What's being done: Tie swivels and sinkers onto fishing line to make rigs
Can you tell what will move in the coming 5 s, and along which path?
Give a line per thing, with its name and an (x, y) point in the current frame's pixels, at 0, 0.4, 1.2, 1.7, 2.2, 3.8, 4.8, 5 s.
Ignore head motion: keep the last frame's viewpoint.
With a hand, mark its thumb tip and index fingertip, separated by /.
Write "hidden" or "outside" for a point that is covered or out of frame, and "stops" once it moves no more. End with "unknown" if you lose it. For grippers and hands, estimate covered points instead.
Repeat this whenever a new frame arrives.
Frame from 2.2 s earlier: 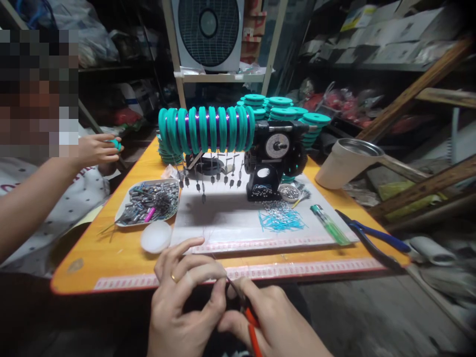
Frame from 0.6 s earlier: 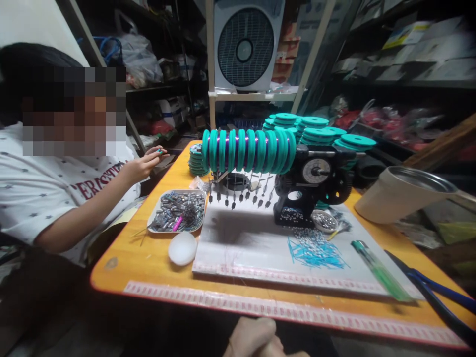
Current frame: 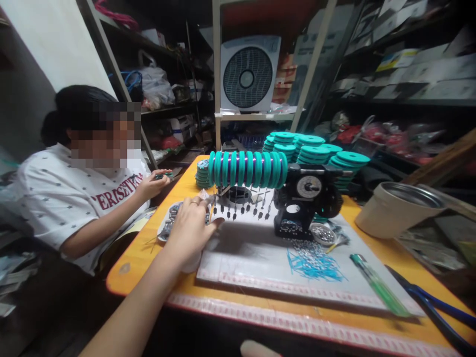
red-handled scissors: hidden (268, 316) outside outside (452, 280) (416, 253) (397, 260) (410, 270)
left hand: (217, 215)/(215, 207) (223, 235)/(215, 252) (224, 240)/(215, 220) (238, 298)/(254, 278) (192, 276)/(195, 259) (212, 317)/(213, 301) (239, 314)/(250, 291) (249, 303)/(257, 273)

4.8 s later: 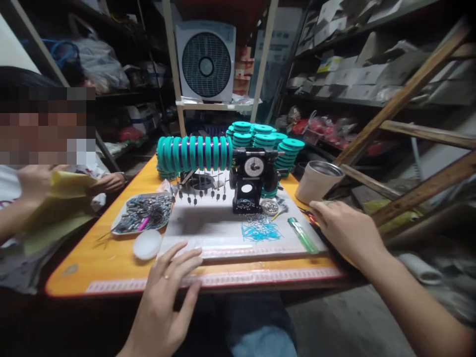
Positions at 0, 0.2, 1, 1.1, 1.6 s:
left hand: (194, 281)/(202, 259) (205, 271)/(210, 244) (196, 258)/(203, 239) (190, 274)/(202, 252) (194, 305)/(207, 280)
right hand: (314, 212)/(311, 210) (269, 238)/(251, 223) (222, 257)/(208, 235) (229, 271)/(213, 245) (235, 304)/(216, 275)

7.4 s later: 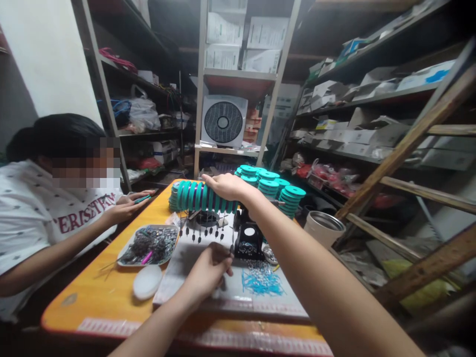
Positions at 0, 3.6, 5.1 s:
fishing line rig with sinker and swivel: (231, 255) (229, 289) hidden
left hand: (238, 257)/(229, 256) outside unknown
right hand: (205, 187)/(209, 182) outside (261, 312)/(252, 304)

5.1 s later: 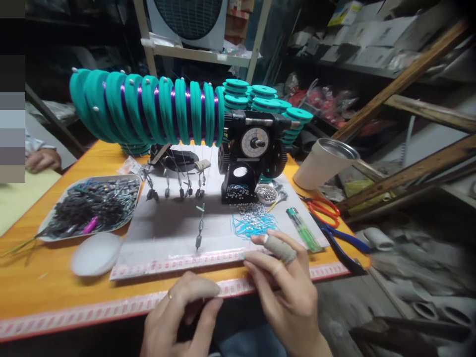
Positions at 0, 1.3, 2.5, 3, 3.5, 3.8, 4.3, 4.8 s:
fishing line rig with sinker and swivel: hidden (201, 243) (210, 249) (198, 252) (204, 254) (202, 259) (201, 256) (195, 261)
right hand: (255, 262)/(245, 260) (244, 272)/(235, 257) (244, 304)/(246, 310) (247, 311)/(233, 303) (232, 312)/(231, 285) (234, 334)/(234, 341) (234, 323)/(236, 328) (235, 322)/(237, 315)

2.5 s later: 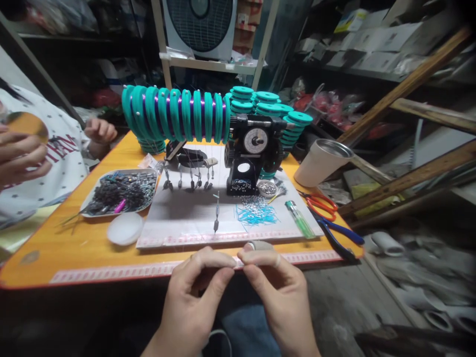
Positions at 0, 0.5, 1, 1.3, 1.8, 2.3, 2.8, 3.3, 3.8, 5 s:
fishing line rig with sinker and swivel: (216, 224) (207, 228) (212, 229) (211, 231) (209, 229) (205, 233) stops
left hand: (228, 268)/(235, 271) (231, 277)/(238, 274) (220, 266)/(219, 281) (226, 267)/(224, 281) (227, 273)/(230, 276) (222, 277)/(227, 278) (217, 282)/(224, 288) (216, 281)/(221, 288) (216, 281)/(221, 287) (218, 284)/(225, 291)
right hand: (243, 264)/(244, 265) (245, 271)/(234, 264) (233, 271)/(233, 249) (234, 278)/(234, 281) (235, 275)/(236, 275) (235, 273)/(237, 269) (230, 277)/(228, 277) (228, 275)/(226, 275) (228, 275)/(226, 276) (231, 280)/(229, 281)

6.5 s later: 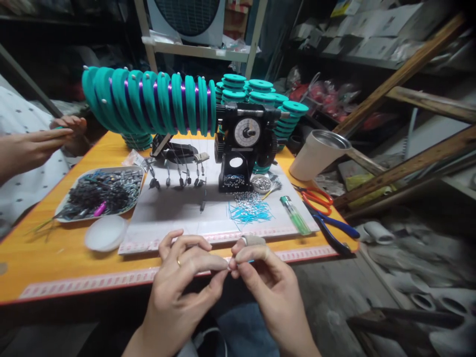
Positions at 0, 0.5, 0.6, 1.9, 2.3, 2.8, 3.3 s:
left hand: (215, 262)/(225, 271) (213, 264)/(224, 269) (209, 263)/(220, 264) (210, 265)/(218, 277) (217, 264)/(232, 259) (212, 254)/(220, 261) (224, 262)/(226, 240)
right hand: (238, 262)/(237, 263) (232, 266)/(231, 270) (232, 264)/(231, 269) (231, 277)/(234, 259) (234, 262)/(230, 271) (258, 244)/(253, 230) (73, 224)/(87, 225)

